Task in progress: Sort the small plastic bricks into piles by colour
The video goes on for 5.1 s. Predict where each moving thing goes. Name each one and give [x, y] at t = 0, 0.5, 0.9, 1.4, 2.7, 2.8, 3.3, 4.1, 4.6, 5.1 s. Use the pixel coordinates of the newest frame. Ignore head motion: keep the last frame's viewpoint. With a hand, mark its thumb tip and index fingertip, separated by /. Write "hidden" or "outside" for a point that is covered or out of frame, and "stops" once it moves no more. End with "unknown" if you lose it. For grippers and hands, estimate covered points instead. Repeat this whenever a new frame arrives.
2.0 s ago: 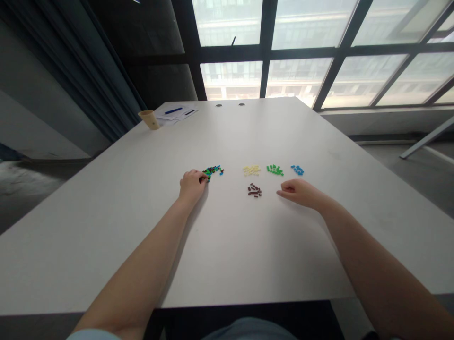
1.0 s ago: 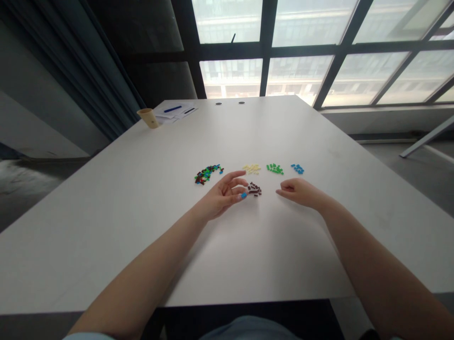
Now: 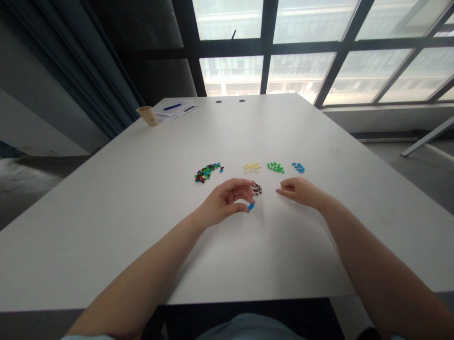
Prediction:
small blue brick: [251, 206] [251, 204] [254, 203] [310, 173] hidden hidden hidden hidden hidden hidden
small blue brick: [221, 170] [221, 170] [221, 170] [221, 170] [219, 177] [220, 176] [241, 180] [247, 184] [252, 188] [269, 175]
left hand: [249, 212]/[254, 186] [251, 205]/[255, 184] [254, 205]/[256, 187] [247, 193]/[246, 185] [220, 178]/[221, 178] [221, 177]/[222, 176] [240, 183]/[241, 178] [245, 188]/[245, 183] [251, 192]/[250, 188] [249, 192]/[249, 186]
right hand: [278, 191]/[293, 192] [258, 208]/[252, 204] [259, 205]/[250, 203] [313, 173]/[311, 173] [264, 193]/[276, 200] [264, 193]/[275, 200] [265, 192]/[276, 199] [265, 192]/[275, 199] [261, 195]/[260, 190] [275, 177]/[273, 177]

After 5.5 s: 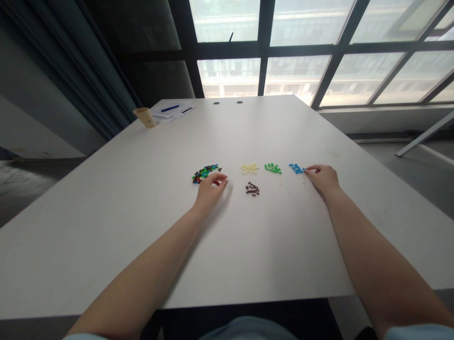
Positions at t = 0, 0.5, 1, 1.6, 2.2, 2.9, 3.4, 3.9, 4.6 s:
small brown brick: hidden hidden hidden [220, 177] [223, 178] [244, 184] [249, 192] [252, 193] [263, 183]
left hand: [228, 181]/[227, 179] [204, 169]/[205, 167] [218, 178]/[222, 171] [221, 178]/[220, 177] [222, 179]/[224, 178] [242, 186]/[244, 183] [248, 195]/[250, 189] [252, 197]/[249, 190] [237, 179]/[236, 181]
right hand: [305, 171]/[307, 170] [304, 160]/[312, 174] [259, 197]/[272, 203] [262, 194]/[275, 200] [261, 193]/[274, 200] [263, 193]/[275, 200] [262, 194]/[275, 201] [258, 196]/[252, 194] [265, 183]/[263, 184]

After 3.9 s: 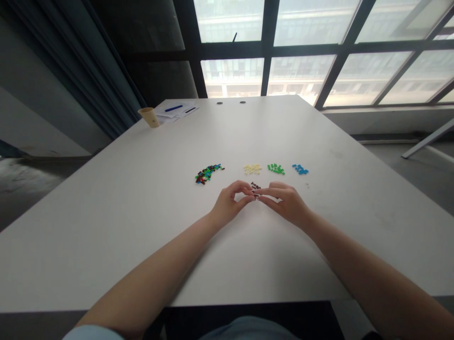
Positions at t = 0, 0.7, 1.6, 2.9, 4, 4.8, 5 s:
small brown brick: [255, 195] [266, 184] [261, 187] hidden hidden hidden hidden
small brown brick: [223, 169] [223, 169] [223, 169] [247, 190] [253, 198] [269, 182] hidden
left hand: [255, 198]/[252, 191] [240, 180]/[238, 182] [209, 173]/[212, 163] [247, 189]/[246, 188] [256, 199]/[253, 195] [212, 168]/[211, 169] [199, 169]/[201, 167]
right hand: [261, 198]/[255, 195] [268, 184]/[266, 185] [269, 190]/[262, 187] [271, 187]/[265, 185] [256, 202]/[251, 197] [271, 183]/[269, 188] [274, 181]/[282, 191]

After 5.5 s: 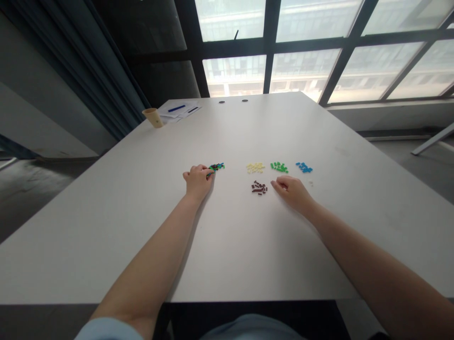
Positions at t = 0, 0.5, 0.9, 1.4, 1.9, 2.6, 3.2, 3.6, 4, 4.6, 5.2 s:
small green brick: hidden [234, 174] [255, 194] [256, 193] [264, 187] [290, 168] hidden hidden hidden hidden hidden
small green brick: hidden hidden hidden hidden hidden hidden hidden hidden [219, 175] [250, 185] [255, 195]
left hand: [213, 174]/[214, 174] [234, 174]/[235, 173] [254, 194]/[259, 196] [256, 193]/[259, 195] [259, 193]/[261, 194] [257, 188]/[260, 192] [204, 171]/[208, 170] [216, 177]/[218, 176] [220, 177]/[221, 177] [250, 186]/[250, 183] [254, 194]/[256, 192]
right hand: [273, 182]/[285, 190] [273, 182]/[284, 190] [272, 182]/[283, 191] [270, 187]/[268, 185] [269, 186]/[266, 184] [293, 171]/[289, 168] [292, 174]/[287, 172] [285, 177]/[281, 174] [283, 177]/[279, 176] [281, 179]/[277, 176] [280, 180]/[278, 182]

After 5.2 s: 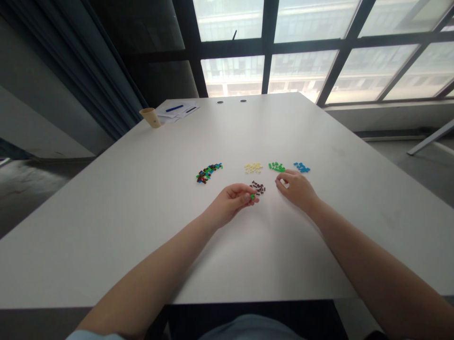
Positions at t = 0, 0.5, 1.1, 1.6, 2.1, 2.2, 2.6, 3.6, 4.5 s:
small green brick: [253, 196] [254, 199] [260, 190] [271, 170] hidden hidden hidden hidden hidden
long green brick: hidden hidden hidden hidden hidden hidden [224, 171] [237, 190] [252, 196]
left hand: [251, 196]/[253, 193] [255, 197]/[255, 193] [255, 191]/[256, 195] [214, 166]/[217, 172] [218, 175]/[221, 165] [222, 178]/[225, 165] [223, 177]/[226, 170] [238, 189]/[224, 186] [255, 196]/[247, 186]
right hand: [278, 180]/[277, 183] [264, 201]/[256, 197] [265, 189]/[261, 190] [273, 170]/[271, 171] [274, 178]/[269, 176] [274, 180]/[269, 178] [276, 180]/[271, 179] [274, 183]/[270, 183] [263, 203]/[255, 192]

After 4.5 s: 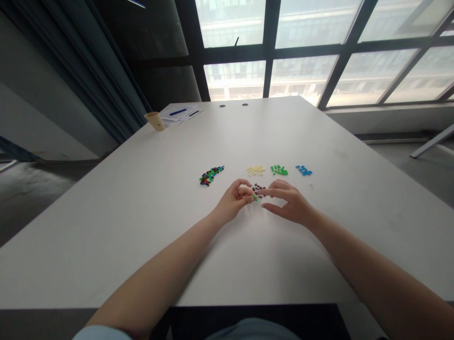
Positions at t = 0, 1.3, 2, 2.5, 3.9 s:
long green brick: [255, 198] [276, 170] [276, 171] [275, 171] hidden
left hand: [257, 198]/[250, 188] [243, 187]/[243, 187] [225, 177]/[226, 175] [226, 177]/[227, 176] [205, 181]/[210, 177]
right hand: [265, 205]/[257, 194] [271, 173]/[272, 172] [278, 174]/[271, 175] [278, 173]/[271, 173] [290, 182]/[286, 183]

